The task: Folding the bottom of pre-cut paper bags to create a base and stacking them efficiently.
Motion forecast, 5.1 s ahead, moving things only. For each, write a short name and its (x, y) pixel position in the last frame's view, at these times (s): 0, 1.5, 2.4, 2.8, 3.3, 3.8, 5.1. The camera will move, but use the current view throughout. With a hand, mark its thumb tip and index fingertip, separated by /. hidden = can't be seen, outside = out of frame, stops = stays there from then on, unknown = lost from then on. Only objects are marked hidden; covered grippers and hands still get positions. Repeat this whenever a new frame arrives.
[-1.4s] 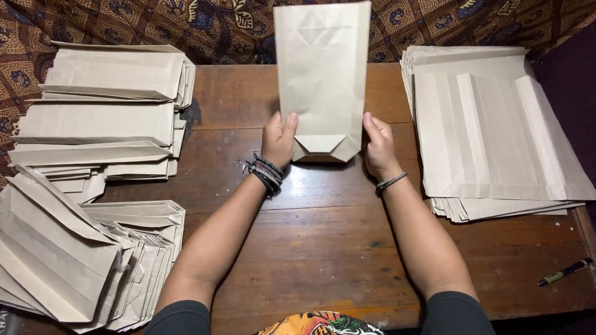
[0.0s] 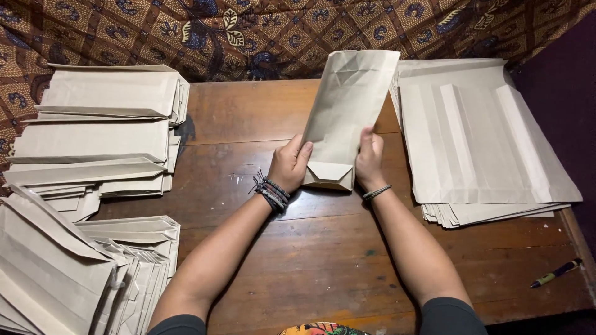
folded brown paper bag: (346, 121) (323, 165) (323, 173) (321, 157) (311, 124) (286, 109) (328, 124)
left hand: (306, 145)/(312, 147) (315, 150)/(312, 157) (313, 151)/(312, 166) (304, 141)/(308, 155) (294, 134)/(295, 149) (271, 119)/(276, 136) (294, 130)/(298, 152)
right hand: (373, 130)/(355, 148) (363, 123)/(349, 152) (360, 117)/(352, 137) (361, 120)/(345, 132) (345, 121)/(337, 146) (328, 143)/(333, 160) (341, 131)/(336, 152)

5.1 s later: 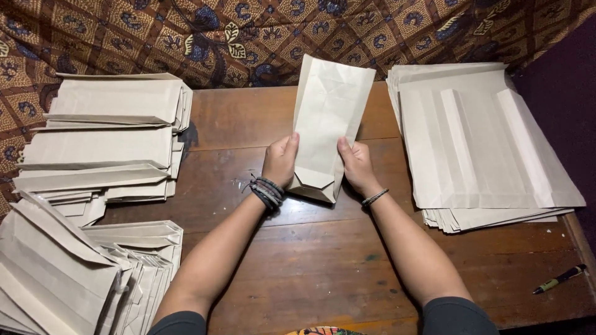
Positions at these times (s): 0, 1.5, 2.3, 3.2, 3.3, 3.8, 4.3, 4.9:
folded brown paper bag: (328, 128) (314, 179) (307, 192) (316, 173) (316, 172) (314, 150) (316, 116) (325, 103)
left hand: (294, 135)/(298, 157) (307, 139)/(310, 152) (296, 132)/(301, 142) (291, 133)/(296, 150) (289, 131)/(297, 148) (287, 132)/(292, 147) (289, 132)/(287, 151) (299, 138)/(294, 158)
right hand: (341, 136)/(335, 157) (322, 144)/(317, 158) (327, 145)/(322, 167) (338, 141)/(334, 162) (334, 140)/(331, 161) (333, 141)/(332, 160) (328, 149)/(331, 166) (324, 145)/(329, 152)

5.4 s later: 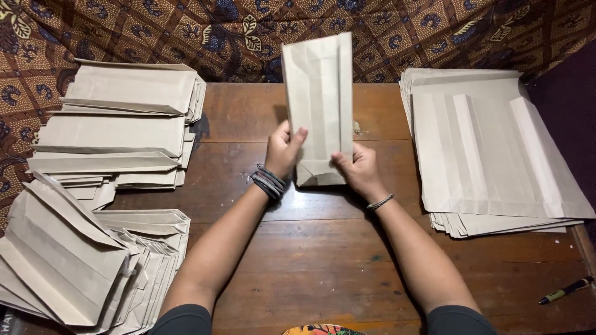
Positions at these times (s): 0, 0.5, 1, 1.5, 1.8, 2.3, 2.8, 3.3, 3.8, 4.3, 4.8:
folded brown paper bag: (319, 110) (323, 129) (321, 117) (266, 97) (170, 106) (103, 141) (28, 197) (72, 222) (67, 239) stops
creased brown paper sheet: (496, 154) (496, 154) (496, 154) (496, 154) (496, 154) (496, 154) (496, 154) (496, 154) (496, 154) (496, 154) (479, 112)
left hand: (307, 124)/(304, 131) (301, 124)/(308, 132) (292, 129)/(296, 131) (227, 148)/(217, 129) (61, 259)/(31, 228) outside (81, 315)/(58, 312) outside/(31, 331) (209, 274)/(201, 242) (269, 156)/(264, 147) (281, 144)/(274, 138)
right hand: (329, 151)/(336, 159) (336, 145)/(333, 141) (348, 140)/(341, 142) (292, 150)/(290, 149) (215, 154)/(216, 157) (147, 183)/(152, 191) (67, 228)/(71, 224) (96, 229)/(86, 202) (253, 166)/(247, 154) (349, 115)/(351, 105) (398, 120)/(405, 122)

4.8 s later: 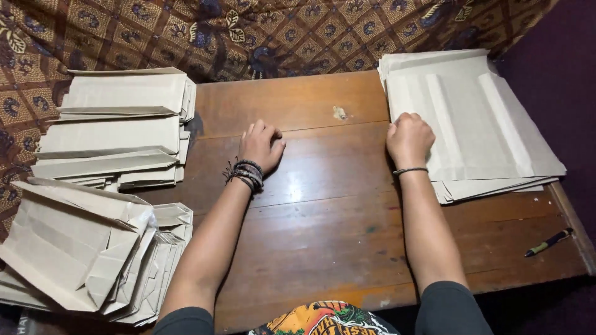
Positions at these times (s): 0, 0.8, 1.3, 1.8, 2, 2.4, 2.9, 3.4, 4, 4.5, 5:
creased brown paper sheet: (468, 126) (352, 145) (336, 142) (333, 142) (335, 142) (330, 142) (322, 134) (323, 130) (326, 127) (329, 122) (326, 118)
left hand: (283, 144)/(277, 138) (292, 133)/(280, 114) (328, 194)/(327, 155) (327, 197)/(323, 154) (327, 199)/(324, 155) (320, 189)/(319, 151) (317, 188)/(319, 148) (319, 171)/(314, 162) (315, 167)/(304, 163) (298, 155)/(276, 153) (292, 155)/(267, 152)
right hand: (393, 128)/(399, 130) (333, 161)/(340, 146) (333, 158)/(344, 139) (330, 164)/(339, 143) (330, 165)/(339, 142) (323, 176)/(326, 156) (322, 176)/(321, 159) (324, 174)/(324, 162) (333, 165)/(332, 164) (338, 160)/(336, 159) (362, 161)/(360, 158)

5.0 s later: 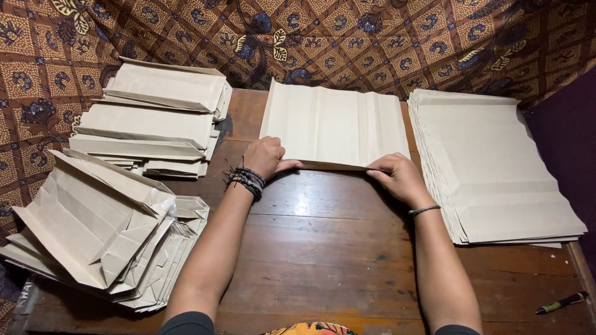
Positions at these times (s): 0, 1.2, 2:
left hand: (299, 164)/(275, 162) (276, 140)/(259, 143) (325, 167)/(325, 154)
right hand: (370, 172)/(368, 170) (399, 163)/(398, 166) (399, 161)/(398, 163)

